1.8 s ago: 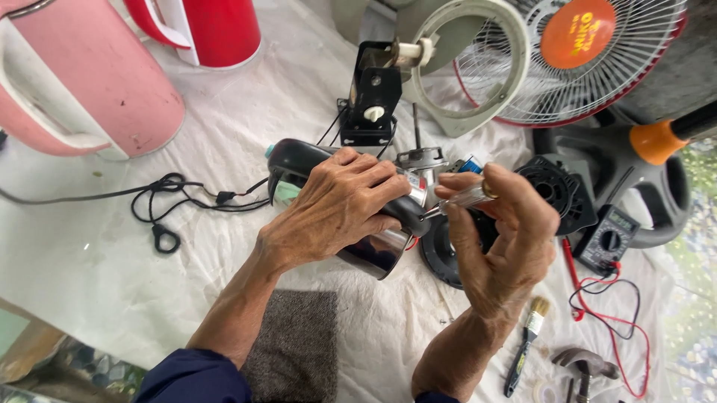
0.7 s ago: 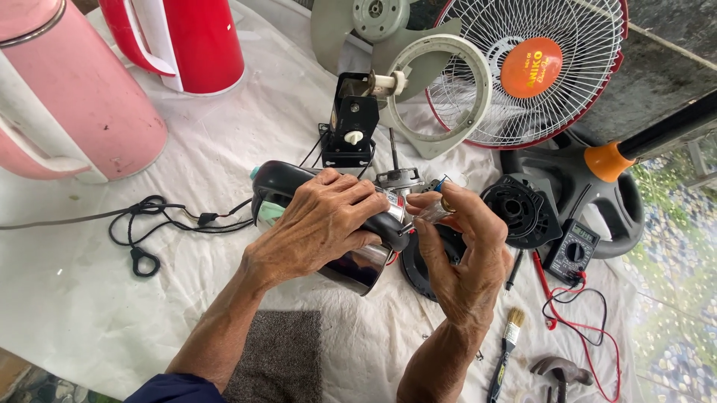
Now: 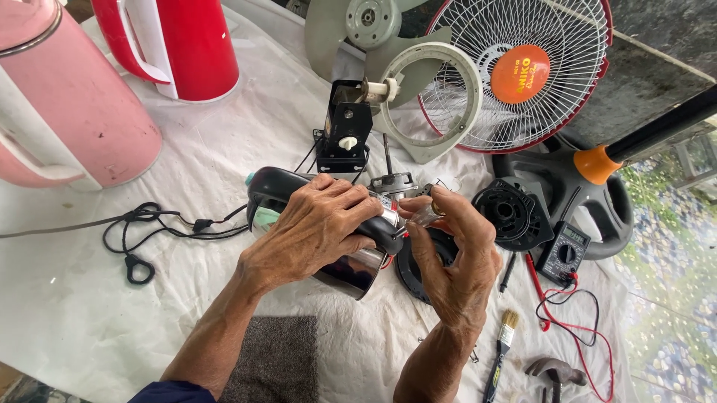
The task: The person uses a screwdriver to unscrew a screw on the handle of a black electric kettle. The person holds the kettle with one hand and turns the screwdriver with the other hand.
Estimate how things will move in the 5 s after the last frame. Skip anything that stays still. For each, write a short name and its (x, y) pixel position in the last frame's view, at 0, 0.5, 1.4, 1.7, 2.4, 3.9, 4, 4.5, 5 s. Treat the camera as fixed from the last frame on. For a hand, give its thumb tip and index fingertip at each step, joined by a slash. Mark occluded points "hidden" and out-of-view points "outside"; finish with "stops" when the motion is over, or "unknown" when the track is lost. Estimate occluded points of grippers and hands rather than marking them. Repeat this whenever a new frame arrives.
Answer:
right hand: (414, 224)/(441, 199) (414, 226)/(440, 201) (412, 224)/(439, 198) (411, 224)/(438, 200) (409, 225)/(438, 200) (409, 224)/(439, 206) (411, 225)/(448, 207) (400, 230)/(448, 213) (414, 224)/(441, 211)

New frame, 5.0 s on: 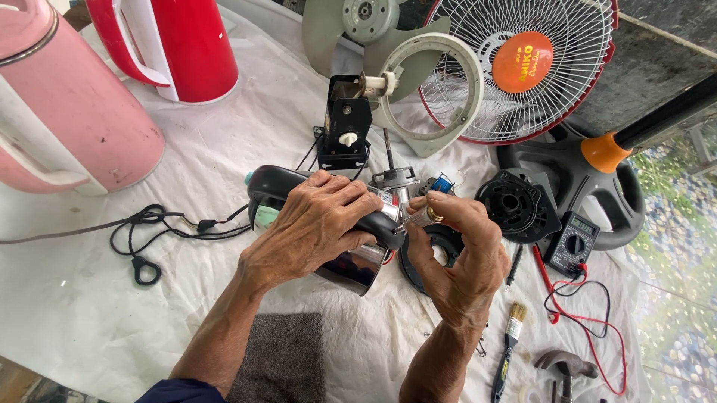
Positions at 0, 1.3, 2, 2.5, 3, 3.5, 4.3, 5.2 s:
clear-handled screwdriver: (419, 219) (421, 214) (425, 219) (432, 212) stops
right hand: (411, 219)/(437, 204) (403, 221)/(444, 199) (411, 221)/(445, 203) (418, 212)/(461, 191) (420, 221)/(456, 199) (423, 210)/(463, 192) (410, 218)/(462, 192) (425, 222)/(452, 195)

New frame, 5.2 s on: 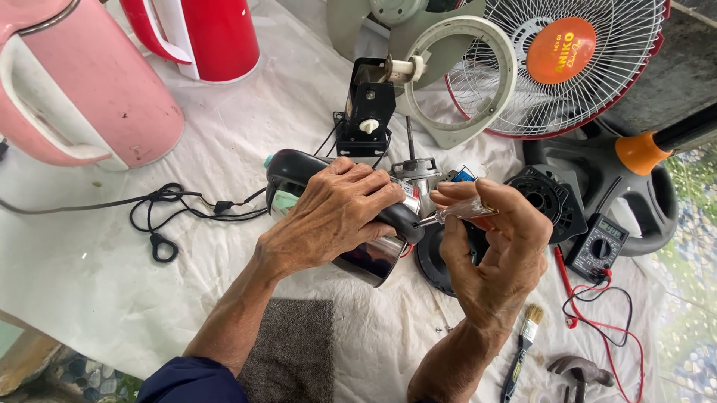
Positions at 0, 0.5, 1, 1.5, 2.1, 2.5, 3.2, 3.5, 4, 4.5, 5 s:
clear-handled screwdriver: (460, 210) (458, 211) (461, 209) (462, 214) (484, 218) (473, 213) (469, 209) (458, 217) (467, 213) (467, 208) (468, 205)
right hand: (452, 217)/(486, 190) (452, 214)/(485, 188) (445, 208)/(485, 184) (455, 212)/(492, 187) (468, 210)/(523, 198) (459, 204)/(514, 195) (447, 198)/(509, 189) (438, 211)/(487, 195) (448, 211)/(508, 192) (451, 202)/(507, 192) (444, 196)/(513, 191)

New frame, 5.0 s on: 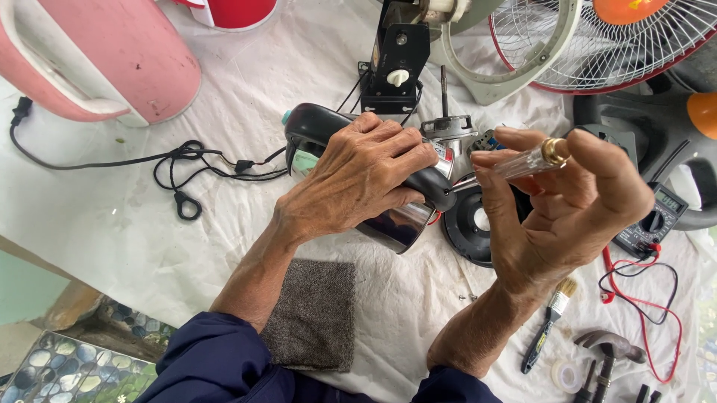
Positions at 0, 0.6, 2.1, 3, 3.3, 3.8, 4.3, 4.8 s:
clear-handled screwdriver: (513, 168) (498, 178) (509, 174) (497, 176) (503, 179) (505, 172) (516, 178) (517, 173)
left hand: (422, 183)/(426, 162) (424, 187)/(426, 164) (430, 197)/(430, 161) (419, 194)/(431, 157) (422, 195)/(428, 157) (427, 193)/(427, 161) (424, 187)/(421, 161) (425, 185)/(421, 160)
right hand: (484, 156)/(576, 151) (470, 181)/(548, 152) (477, 174)/(509, 151) (474, 173)/(517, 149) (475, 181)/(512, 148) (474, 178)/(541, 138) (513, 183)/(561, 148) (496, 164)/(566, 154)

